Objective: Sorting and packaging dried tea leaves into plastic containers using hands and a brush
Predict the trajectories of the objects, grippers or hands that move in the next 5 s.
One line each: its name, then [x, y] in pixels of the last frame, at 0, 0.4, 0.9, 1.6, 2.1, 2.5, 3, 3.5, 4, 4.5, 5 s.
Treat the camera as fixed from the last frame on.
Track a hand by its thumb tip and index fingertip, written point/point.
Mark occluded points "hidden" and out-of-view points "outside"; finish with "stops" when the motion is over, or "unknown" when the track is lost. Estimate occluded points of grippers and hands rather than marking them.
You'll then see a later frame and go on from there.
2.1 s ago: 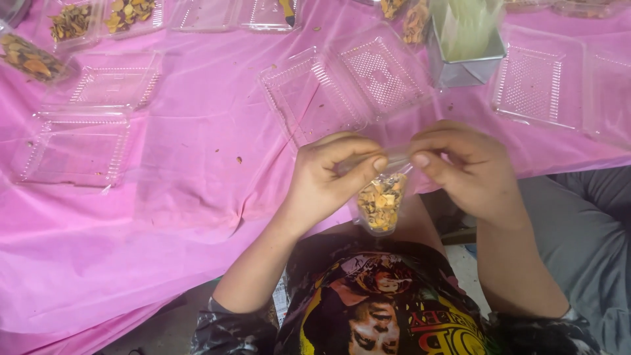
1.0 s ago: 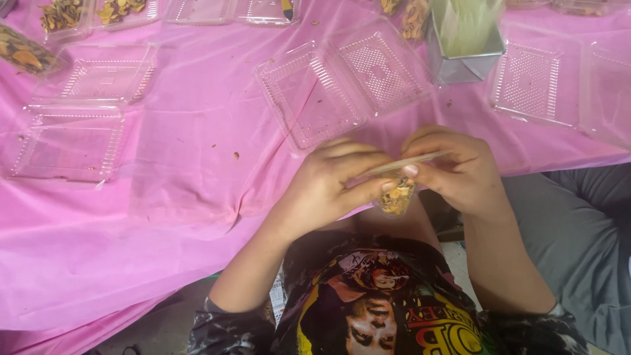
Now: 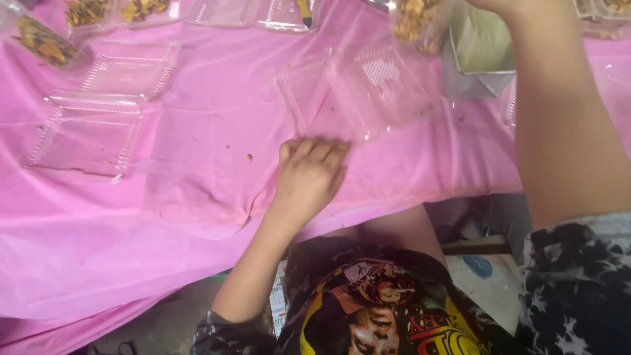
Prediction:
small zip bag of dried slices: [418, 20] [404, 27] [405, 14] stops
empty clear clamshell container: [355, 92] [338, 122] [338, 119] [376, 99] [333, 88] [149, 96] [96, 104] stops
empty clear clamshell container: [252, 13] [252, 13] [252, 13] [252, 13] [252, 13] [252, 13] [252, 13] [252, 13] outside [268, 3] [278, 44]
yellow-handled brush: [304, 10] [304, 10] [304, 10] [304, 10] [304, 10] [304, 10] [304, 10] [304, 10] [304, 10] [306, 12] [299, 68]
left hand: [342, 174]/[346, 148] [278, 199]/[272, 163] [260, 165]/[244, 141] [369, 161]/[351, 117] [310, 136]/[280, 105] [141, 149]/[117, 134] [113, 109]/[119, 118] [140, 96]/[115, 76] [272, 49]/[279, 33] [272, 39]/[279, 40] [270, 55]/[268, 38]
right hand: [423, 129]/[414, 123] [409, 56]/[408, 56] [424, 109]/[429, 97] [423, 124]/[425, 106] [433, 135]/[427, 103] [425, 142]/[421, 111] [416, 145]/[409, 123] [410, 144]/[405, 126] [361, 62]/[356, 39] [309, 34]/[304, 15] [307, 72]/[295, 70]

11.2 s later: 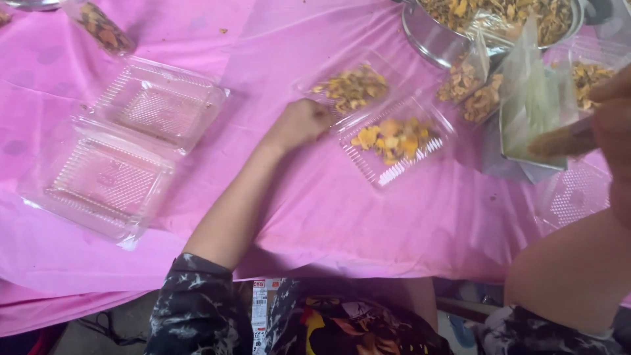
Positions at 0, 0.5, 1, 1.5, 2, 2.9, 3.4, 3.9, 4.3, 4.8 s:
yellow-handled brush: [582, 136] [530, 116] [444, 108] [437, 122] [483, 109] [490, 127] [490, 155] [478, 156] [455, 172] [456, 147]
clear clamshell container with dried slices: [375, 116] [366, 137] [366, 142] [363, 145] [360, 140] [369, 153] stops
round orange dried slice: hidden hidden hidden hidden hidden [397, 131] [393, 116] [402, 129] [400, 130] hidden
left hand: [329, 119]/[320, 132] [356, 183]/[337, 180] [304, 106]/[297, 91] [292, 105]/[298, 87] [292, 102]/[292, 83] [389, 123]/[396, 126] [391, 109]/[399, 103] [396, 117]/[415, 108] [394, 121]/[415, 110] [388, 142]/[402, 116]
right hand: [613, 125]/[599, 112] [509, 121]/[518, 140] [415, 111]/[415, 108] [412, 129]/[410, 130] [458, 114]/[452, 114] [483, 113]/[471, 110] [455, 144]/[444, 143] [486, 138]/[477, 138] [441, 157]/[429, 157] [437, 150]/[437, 141]

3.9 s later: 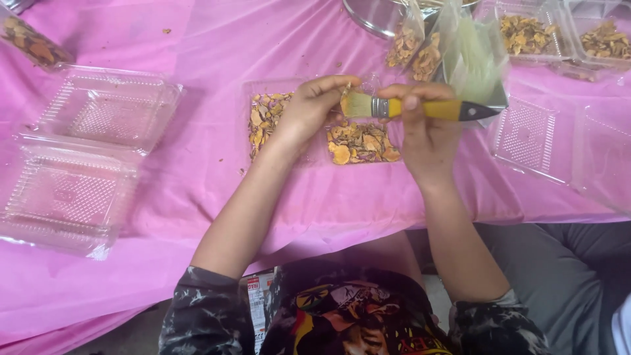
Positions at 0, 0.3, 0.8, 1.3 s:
yellow-handled brush: [414, 107] [397, 126] [395, 105] [377, 126]
left hand: [339, 90]/[356, 79] [339, 94]/[356, 80] [338, 116]/[347, 90] outside
right hand: [416, 89]/[411, 92] [382, 115]/[373, 118] [380, 111]/[378, 103] [393, 129]/[370, 104]

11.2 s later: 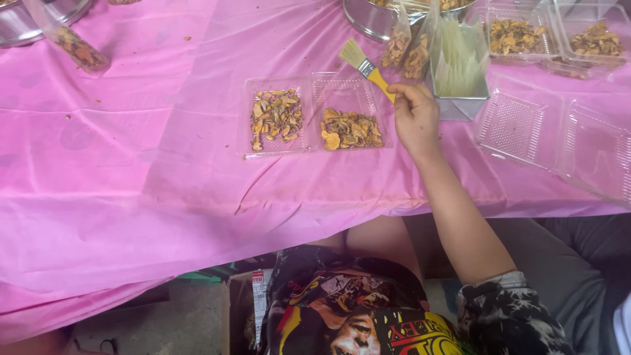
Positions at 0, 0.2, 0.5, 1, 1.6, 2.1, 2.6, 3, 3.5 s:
yellow-handled brush: [377, 79] [377, 78] [382, 75] [425, 93] [397, 110] [395, 119] [404, 128] [417, 137] [401, 134]
orange dried slice: hidden hidden hidden [339, 99] [348, 98] [346, 88] [333, 86] [333, 88] [333, 91]
right hand: [400, 96]/[388, 90] [401, 99]/[391, 92] [391, 103]/[394, 86] [447, 76]/[446, 83] [395, 113]/[398, 112] [397, 116]/[396, 119] [422, 131]/[416, 131] [438, 137]/[432, 137] [409, 140]/[409, 138]

